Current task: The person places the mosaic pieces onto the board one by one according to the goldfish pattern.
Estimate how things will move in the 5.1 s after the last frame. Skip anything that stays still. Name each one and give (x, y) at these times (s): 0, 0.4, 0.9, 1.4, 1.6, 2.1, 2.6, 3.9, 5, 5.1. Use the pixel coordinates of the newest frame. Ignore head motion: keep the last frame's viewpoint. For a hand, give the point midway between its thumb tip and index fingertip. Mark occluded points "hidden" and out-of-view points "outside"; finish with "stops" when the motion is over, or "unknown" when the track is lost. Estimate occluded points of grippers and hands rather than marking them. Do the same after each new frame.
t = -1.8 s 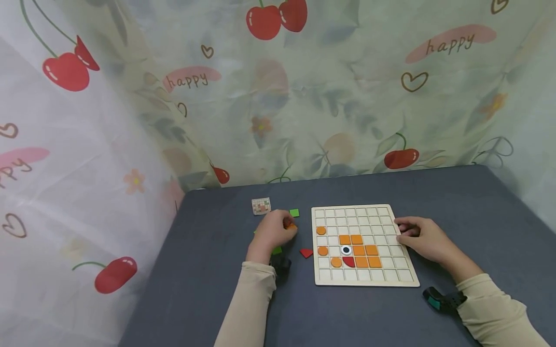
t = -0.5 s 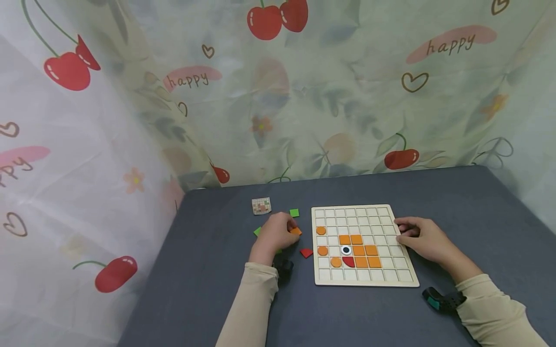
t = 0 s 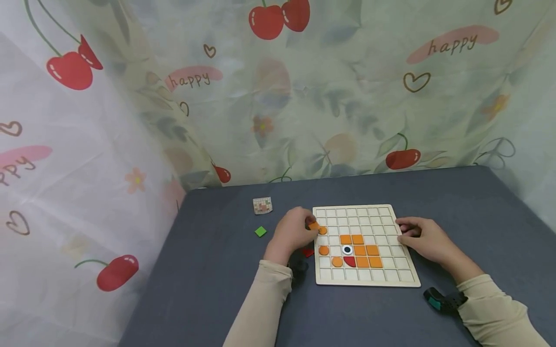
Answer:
orange square tile: (314, 227) (343, 230) (361, 235) (369, 236) stops
left hand: (315, 225) (343, 229) (360, 233) (367, 235) (368, 235) (367, 236) (366, 236) (290, 220) (293, 223) (294, 223)

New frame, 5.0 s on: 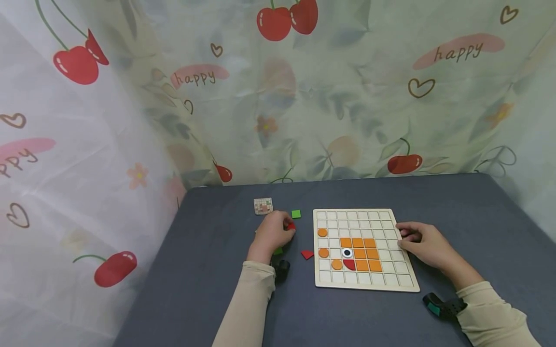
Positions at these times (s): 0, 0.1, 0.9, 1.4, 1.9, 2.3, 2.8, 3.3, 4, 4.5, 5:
red quarter-circle tile: (291, 226) (291, 225) (333, 223) (346, 231) stops
left hand: (294, 224) (295, 224) (334, 223) (344, 227) (345, 229) (343, 233) (340, 230) (316, 235) (304, 250) stops

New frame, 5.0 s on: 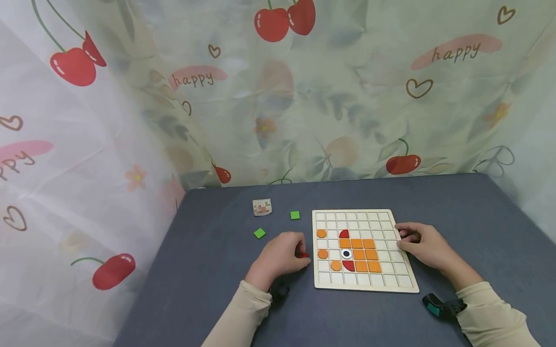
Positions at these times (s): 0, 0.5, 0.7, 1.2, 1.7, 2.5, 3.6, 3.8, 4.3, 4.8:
red quarter-circle tile: (305, 255) (304, 259) (305, 259) (336, 248) (381, 258) (388, 265) stops
left hand: (305, 254) (304, 258) (305, 259) (335, 249) (375, 259) (380, 264) (381, 261) (363, 249) (318, 240) (383, 258)

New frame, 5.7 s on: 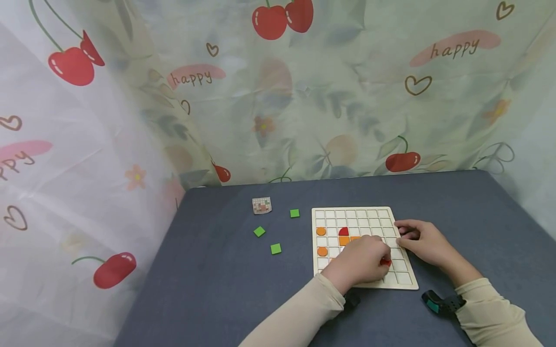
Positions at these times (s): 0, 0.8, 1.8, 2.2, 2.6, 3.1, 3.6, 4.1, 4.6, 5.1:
green square tile: (276, 249) (275, 247) (284, 248) (323, 234) (369, 232) (380, 234) stops
left hand: (379, 262) (284, 243) (288, 245) (326, 234) (370, 231) (379, 232) (377, 230) (362, 223) (295, 218) (267, 225)

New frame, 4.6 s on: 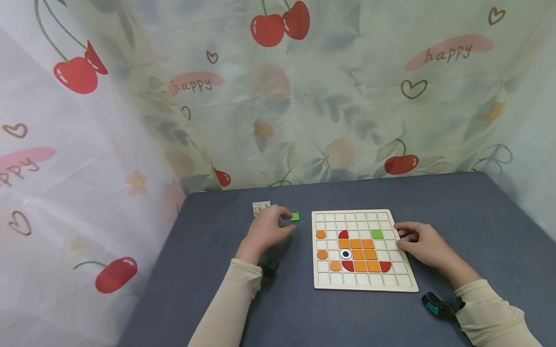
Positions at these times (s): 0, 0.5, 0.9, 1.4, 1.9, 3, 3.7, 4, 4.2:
green square tile: (259, 234) (259, 234) (259, 236) (261, 234) (304, 217) (372, 223) stops
left hand: (294, 220) (267, 228) (265, 233) (268, 231) (309, 216) (372, 224) (367, 222) stops

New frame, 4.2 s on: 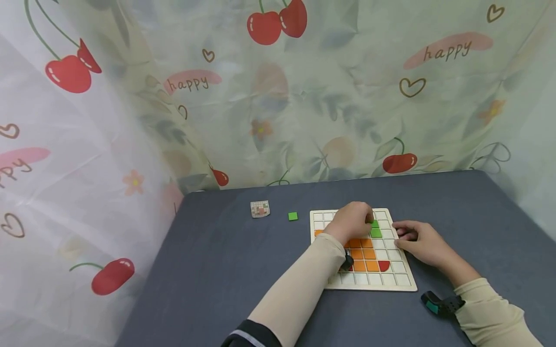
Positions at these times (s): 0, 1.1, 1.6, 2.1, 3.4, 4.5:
green square tile: (293, 216) (293, 214) (293, 217) (314, 213) (387, 232) hidden
left hand: (365, 223) (300, 211) (294, 215) (315, 213) (383, 231) unknown

